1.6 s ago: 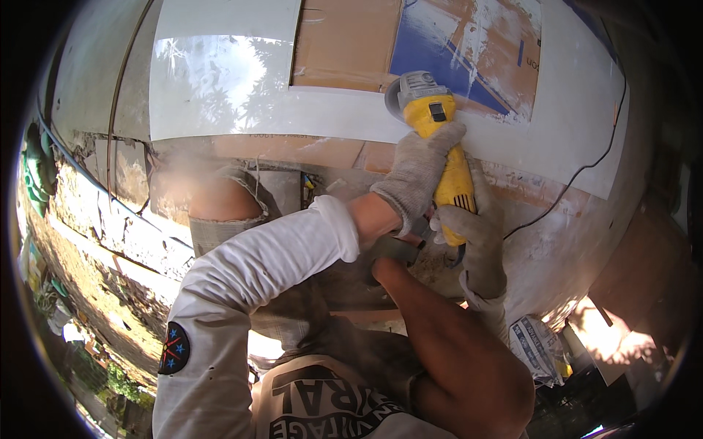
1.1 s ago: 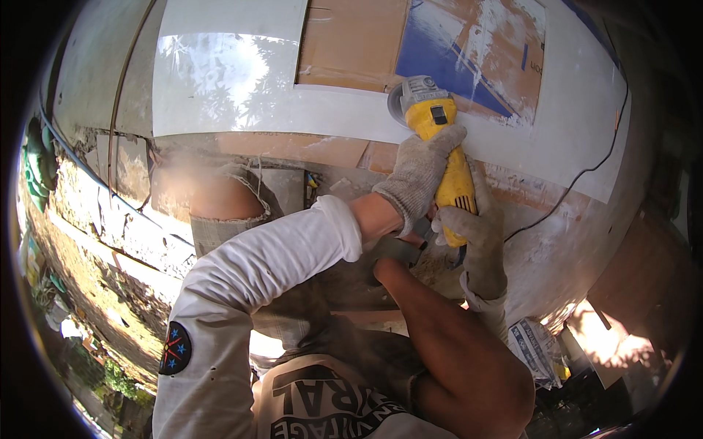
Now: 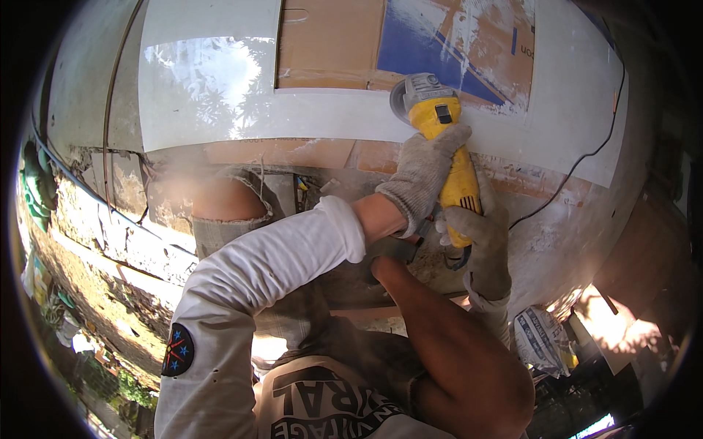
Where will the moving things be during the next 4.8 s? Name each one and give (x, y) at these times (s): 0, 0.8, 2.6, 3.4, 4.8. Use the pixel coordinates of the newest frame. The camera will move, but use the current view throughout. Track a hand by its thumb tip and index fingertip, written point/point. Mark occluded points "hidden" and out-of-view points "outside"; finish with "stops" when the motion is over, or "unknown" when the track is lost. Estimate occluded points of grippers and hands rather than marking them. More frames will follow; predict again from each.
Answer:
yellow corded angle grinder: (448, 150) (468, 154) (423, 148) (450, 154) (444, 151)
left hand: (464, 128)/(453, 136) (485, 135)/(474, 141) (435, 121)/(431, 134) (466, 133)/(456, 141) (460, 128)/(451, 137)
right hand: (450, 208)/(456, 170) (465, 210)/(471, 173) (424, 214)/(442, 160) (450, 215)/(461, 169) (444, 214)/(454, 169)

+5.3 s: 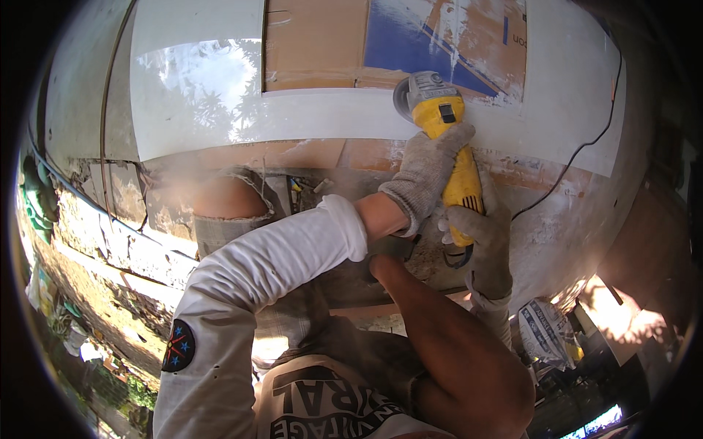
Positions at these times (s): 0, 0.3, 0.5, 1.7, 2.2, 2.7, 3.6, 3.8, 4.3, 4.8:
yellow corded angle grinder: (451, 150) (462, 153) (473, 154) hidden hidden hidden (522, 168) (534, 176) (468, 130) (460, 123)
left hand: (468, 126)/(457, 136) (479, 131)/(467, 139) (491, 134)/(480, 142) (453, 125)/(444, 134) (468, 129)/(457, 138) (481, 132)/(469, 142) (546, 170)/(535, 165) (557, 176)/(547, 167) (486, 101)/(479, 99) (468, 75)/(465, 70)
right hand: (450, 209)/(460, 168) (460, 210)/(469, 169) (468, 208)/(476, 171) (438, 211)/(447, 167) (449, 211)/(458, 170) (461, 209)/(470, 170) (496, 243)/(529, 183) (501, 249)/(537, 189) (448, 216)/(507, 145) (465, 263)/(469, 190)

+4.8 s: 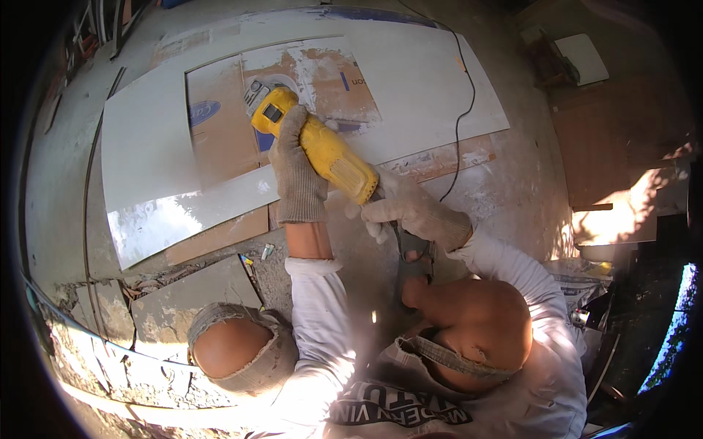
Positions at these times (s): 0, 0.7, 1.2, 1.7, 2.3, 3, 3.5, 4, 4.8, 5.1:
yellow corded angle grinder: (308, 136) (384, 131) (389, 128) (377, 127) (393, 117) (439, 72) (416, 65) (374, 138) (351, 135) (346, 141)
left hand: (296, 109)/(303, 112) (395, 113)/(384, 119) (399, 110)/(390, 117) (378, 109)/(377, 115) (400, 118)/(399, 105) (451, 142)/(426, 115) (214, 117)/(190, 112) (135, 244)/(120, 250) (133, 255)/(123, 258) (133, 255)/(122, 258)
right hand: (364, 214)/(351, 180) (494, 193)/(472, 171) (420, 163)/(389, 128) (401, 158)/(381, 129) (395, 146)/(388, 120) (446, 61)/(426, 64) (402, 62)/(403, 71) (361, 146)/(362, 144) (353, 146)/(344, 142) (348, 152)/(341, 146)

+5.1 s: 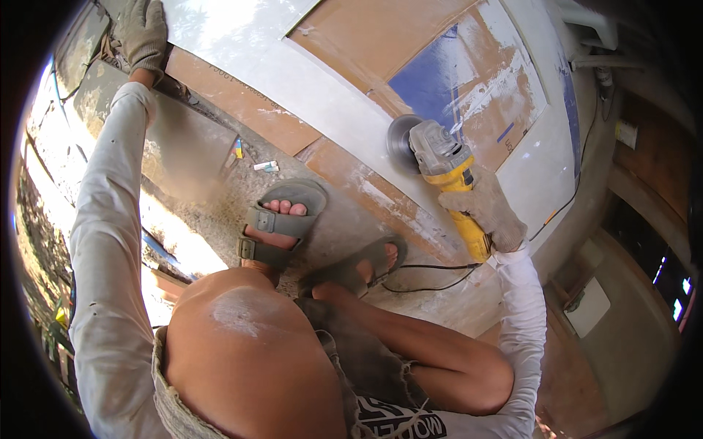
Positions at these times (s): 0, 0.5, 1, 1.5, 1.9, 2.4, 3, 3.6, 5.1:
yellow corded angle grinder: (453, 187) (451, 189) (450, 191) (454, 200) (460, 206) (450, 188) stops

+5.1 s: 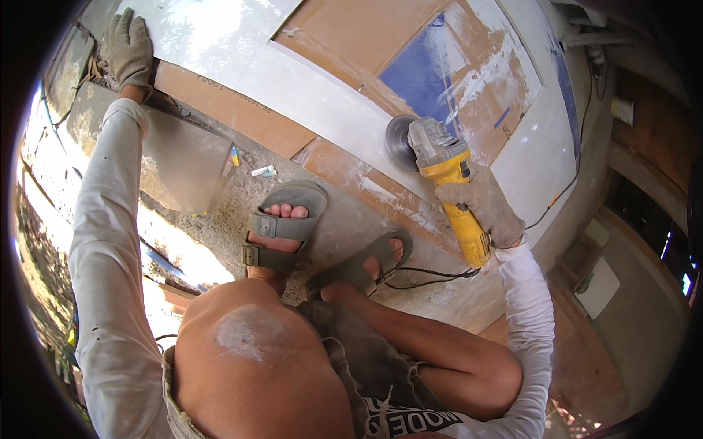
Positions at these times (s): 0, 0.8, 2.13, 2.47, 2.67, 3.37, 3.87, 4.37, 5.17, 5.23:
yellow corded angle grinder: (451, 183) (458, 191) (452, 188) (456, 189) (458, 191) (464, 199) (469, 207) (459, 196) (434, 204) (430, 200)
right hand: (441, 191)/(438, 182) (449, 195)/(449, 196) (441, 193)/(440, 186) (446, 199)/(443, 196) (451, 198)/(444, 197) (455, 202)/(450, 197) (461, 210)/(455, 203) (447, 197)/(443, 193) (418, 193)/(425, 189) (417, 187)/(417, 184)

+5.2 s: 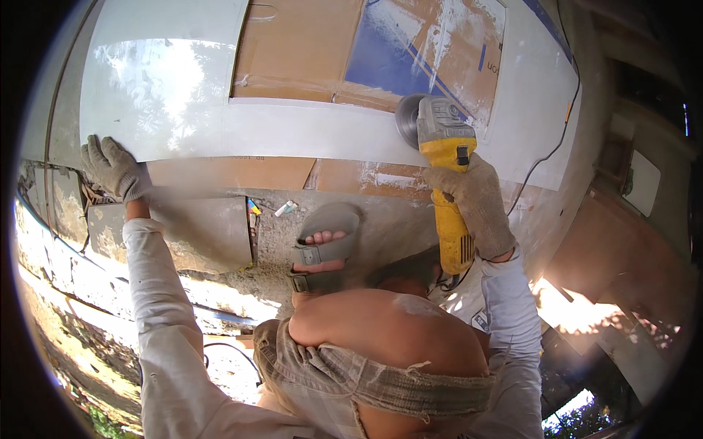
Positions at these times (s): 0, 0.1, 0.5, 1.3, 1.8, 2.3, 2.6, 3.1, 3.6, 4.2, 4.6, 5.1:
yellow corded angle grinder: (449, 176) (443, 175) (436, 177) (431, 178) (438, 180) (447, 180) (448, 184) (432, 175) (433, 175) (447, 178) (448, 180) (435, 175)
right hand: (430, 172)/(435, 164) (425, 169)/(426, 163) (414, 172)/(419, 165) (410, 175)/(412, 170) (419, 171)/(419, 167) (429, 171)/(429, 171) (429, 177)/(429, 174) (410, 168)/(412, 166) (411, 170)/(415, 166) (429, 170)/(430, 168) (429, 171)/(430, 170) (413, 168)/(418, 166)

